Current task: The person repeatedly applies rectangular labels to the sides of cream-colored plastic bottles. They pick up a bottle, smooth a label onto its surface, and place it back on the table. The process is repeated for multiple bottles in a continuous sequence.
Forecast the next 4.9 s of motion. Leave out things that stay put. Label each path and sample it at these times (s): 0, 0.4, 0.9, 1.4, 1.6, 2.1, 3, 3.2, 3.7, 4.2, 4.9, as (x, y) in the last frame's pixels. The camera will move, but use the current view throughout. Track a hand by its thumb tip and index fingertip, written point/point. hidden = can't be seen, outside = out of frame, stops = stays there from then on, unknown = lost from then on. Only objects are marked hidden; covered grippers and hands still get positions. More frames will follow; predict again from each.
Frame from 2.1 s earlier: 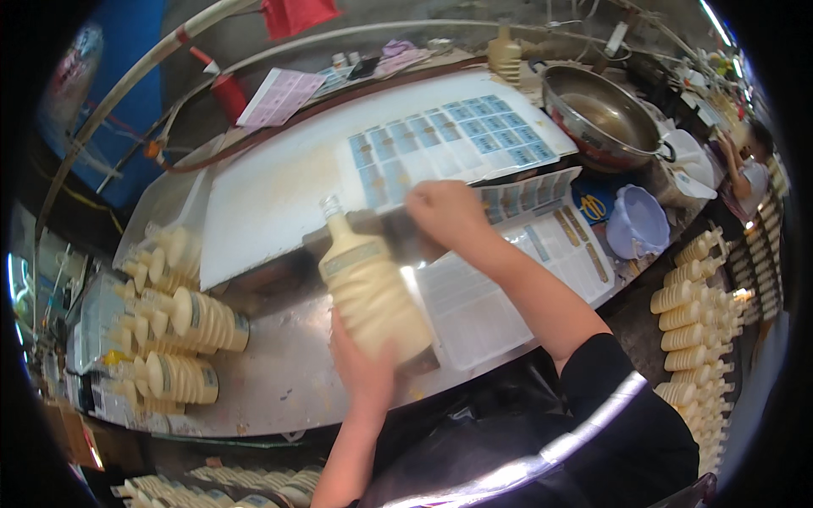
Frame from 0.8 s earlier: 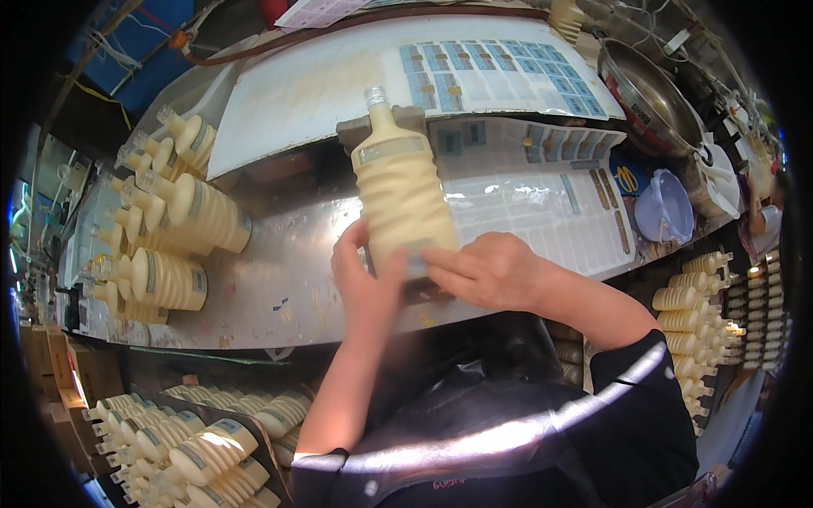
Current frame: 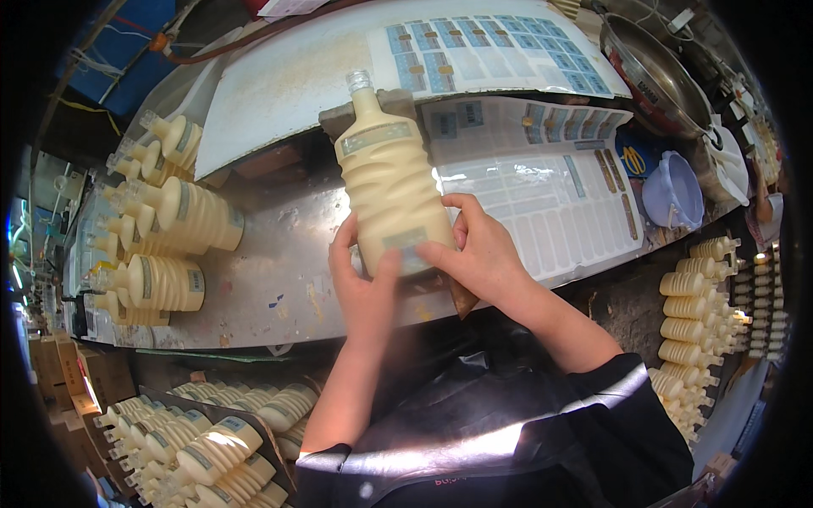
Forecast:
brown scraper card: (462, 297) (479, 283) (469, 294) (467, 230) (430, 231) (429, 244) (423, 232) (422, 229) (456, 206) (456, 220) (457, 238)
blue barcode label: (406, 250) (410, 249) (411, 247) (410, 245) (407, 246) (412, 243) (422, 237) (413, 241) (424, 240) (422, 229) (420, 245)
left hand: (393, 252)/(355, 217) (384, 253)/(355, 218) (393, 254)/(355, 215) (403, 260)/(355, 216) (406, 260)/(352, 216) (375, 237)/(356, 215) (339, 243)/(356, 217) (354, 240)/(357, 216) (393, 236)/(359, 213) (356, 233)/(359, 214) (382, 231)/(356, 216)
right hand: (423, 250)/(448, 203) (430, 236)/(439, 207) (427, 245)/(440, 208) (460, 207)/(450, 194) (434, 226)/(428, 205) (444, 246)/(446, 216) (400, 305)/(385, 295) (426, 242)/(426, 212) (458, 216)/(468, 188) (408, 297)/(390, 281) (456, 233)/(468, 208)

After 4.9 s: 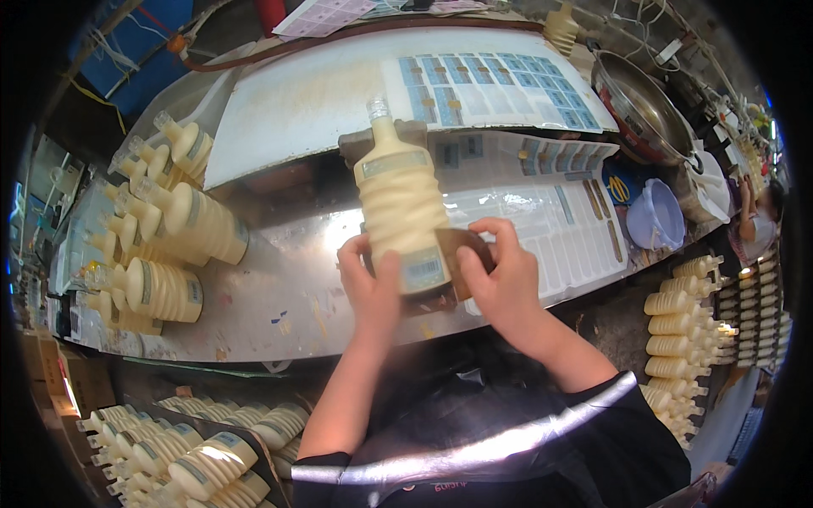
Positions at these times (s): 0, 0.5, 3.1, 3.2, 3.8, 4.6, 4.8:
cream ribbed bottle with blue labels: (404, 212) (406, 217) (185, 283) stops
cream ribbed bottle: hidden hidden (606, 427) (606, 427) (604, 423) (621, 359) (582, 317)
brown scraper card: (462, 259) (462, 203) hidden hidden hidden hidden (678, 336)
blue barcode label: (420, 268) (421, 272) (224, 285) stops
left hand: (390, 252)/(364, 237) (379, 214)/(341, 192) (124, 193)/(99, 200) (128, 173)/(99, 182) (258, 109)/(250, 91) (533, 304)/(553, 253) (556, 355)/(578, 263)
right hand: (462, 254)/(473, 232) (464, 190)/(471, 172) (672, 382)/(681, 394) (671, 383)/(679, 394) (640, 418)/(642, 426) (664, 361)/(665, 365) (656, 280)/(653, 266)

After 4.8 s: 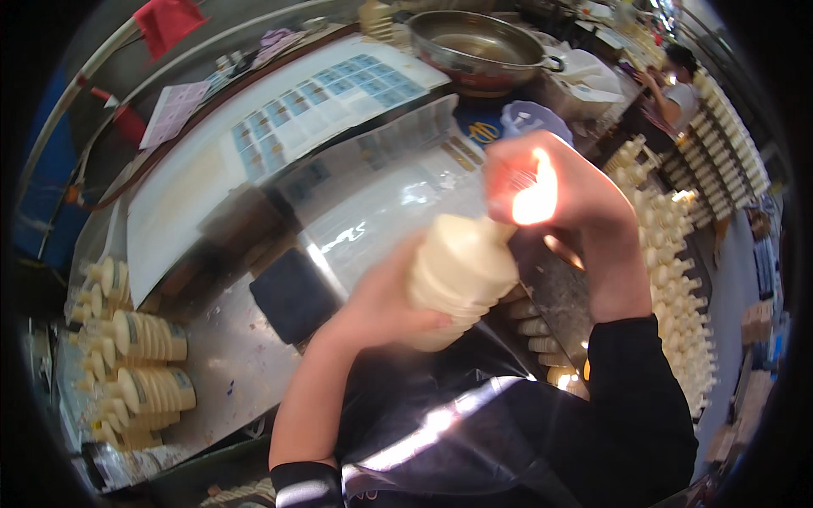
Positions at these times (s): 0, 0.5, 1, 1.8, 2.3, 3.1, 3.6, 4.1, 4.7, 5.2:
cream ribbed bottle: (457, 279) (268, 270) (271, 273) (266, 271) (261, 273) (260, 262) stops
brown scraper card: (563, 250) (343, 308) (381, 308) (465, 272) hidden hidden (436, 303) (377, 291) (337, 279) (302, 263)
gold strip label: (457, 156) (457, 156) (457, 156) (457, 156) (454, 157) (476, 218) (404, 229) (294, 249) (257, 247) (241, 234)
narrow blue strip label: hidden (419, 178) (419, 178) (422, 196) stops
left hand: (446, 328)/(431, 232) (260, 270)/(230, 259) (274, 292)/(226, 277) (264, 301)/(230, 281) (260, 303)/(224, 282) (416, 267)/(414, 252) (396, 252)/(387, 240) (280, 263)/(273, 257) (246, 266)/(246, 273) (230, 248)/(232, 261)
right hand: (493, 210)/(490, 197) (279, 276)/(288, 243) (345, 268)/(335, 249) (448, 243)/(441, 226) (483, 184)/(469, 170) (494, 254)/(480, 238) (399, 250)/(385, 239) (315, 261)/(316, 270) (283, 236)/(291, 240) (263, 220)/(271, 226)

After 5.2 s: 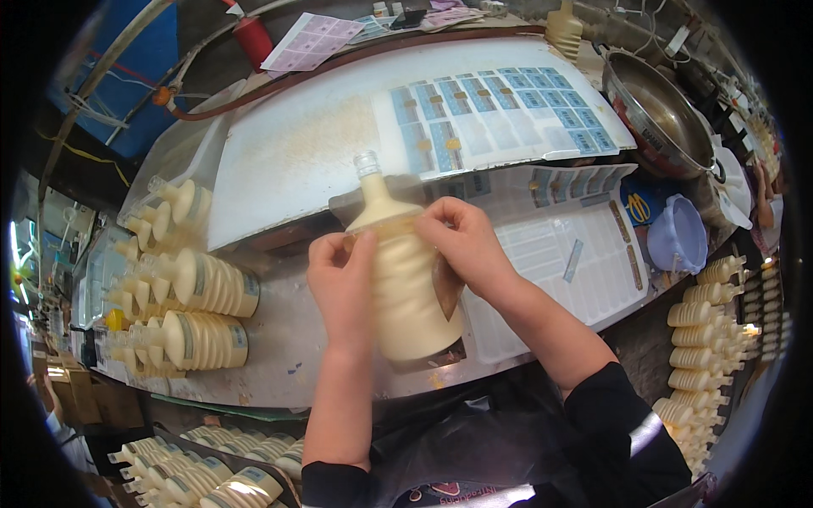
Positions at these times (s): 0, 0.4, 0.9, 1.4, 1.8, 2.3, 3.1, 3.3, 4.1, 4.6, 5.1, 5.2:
brown scraper card: (446, 287) (443, 289) (438, 292) (450, 283) (448, 283) (451, 276) (449, 270) (449, 269) (426, 205) (439, 226) (419, 209) (432, 209)
left hand: (365, 234)/(360, 248) (369, 238)/(357, 247) (360, 237)/(348, 238) (361, 228)/(353, 218) (370, 230)/(357, 219) (369, 227)/(354, 215) (370, 224)/(355, 213) (370, 223)/(354, 214) (369, 222)/(357, 211) (371, 223)/(359, 213) (345, 225)/(359, 215) (352, 229)/(370, 218)
right hand: (418, 221)/(423, 230) (419, 223)/(423, 230) (414, 226)/(418, 229) (409, 216)/(407, 207) stops

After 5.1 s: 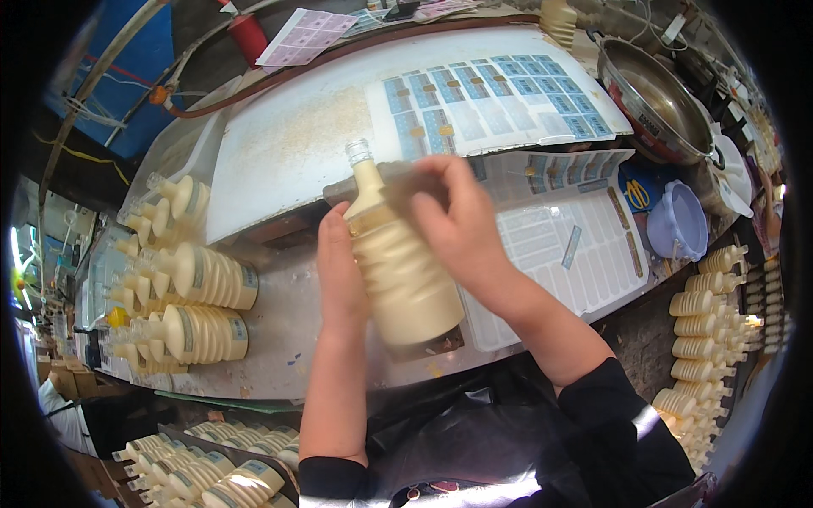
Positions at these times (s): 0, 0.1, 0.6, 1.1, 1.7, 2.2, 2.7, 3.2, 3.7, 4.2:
brown scraper card: (413, 196) (426, 197) (442, 252) (451, 251) (452, 252) (456, 250) (458, 250) (450, 276) (454, 258) (425, 205)
gold strip label: (376, 217) (383, 214) (380, 219) (391, 215) (393, 214) (391, 214) (397, 214) (384, 218) stops
left hand: (339, 214)/(354, 204) (346, 218)/(365, 207) (341, 224)/(365, 208) (342, 214)/(361, 205) (358, 213)/(372, 205) (327, 225)/(362, 208) (360, 212)/(370, 210) (329, 221)/(377, 214) (335, 221)/(376, 215) (356, 217)/(370, 216)
right hand: (423, 193)/(426, 164) (432, 196)/(432, 171) (406, 202)/(405, 197) (410, 197)/(408, 197) (411, 200)/(408, 199) (414, 199)/(415, 197) (418, 196)/(415, 195) (426, 230)/(402, 214) (434, 210)/(415, 199) (426, 200)/(426, 178)

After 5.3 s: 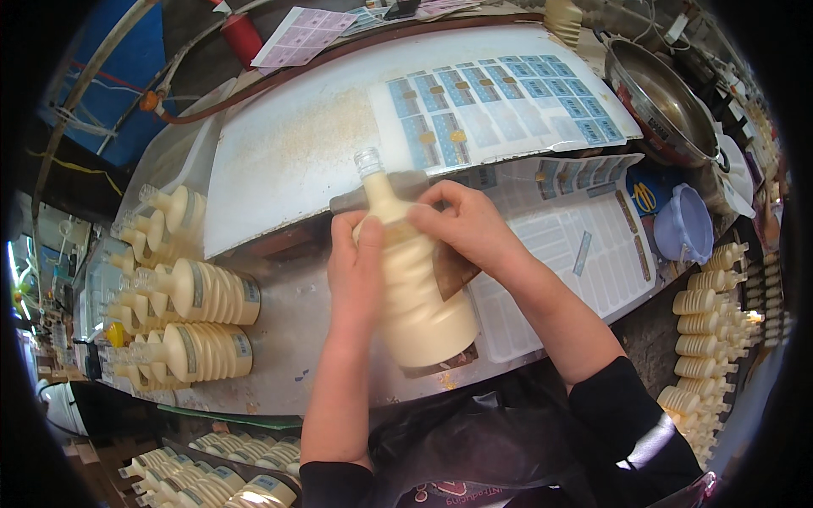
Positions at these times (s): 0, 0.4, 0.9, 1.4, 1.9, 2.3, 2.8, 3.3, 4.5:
brown scraper card: (452, 272) (446, 277) (457, 272) (452, 270) (449, 271) (455, 267) (458, 260) (461, 252) (460, 252)
left hand: (369, 219)/(370, 223) (356, 220)/(371, 218) (375, 225)/(356, 211) (383, 220)/(370, 216) (378, 223)/(371, 216) (381, 218)/(365, 209) (378, 226)/(366, 210) (381, 219)/(369, 206) (399, 227)/(365, 203)

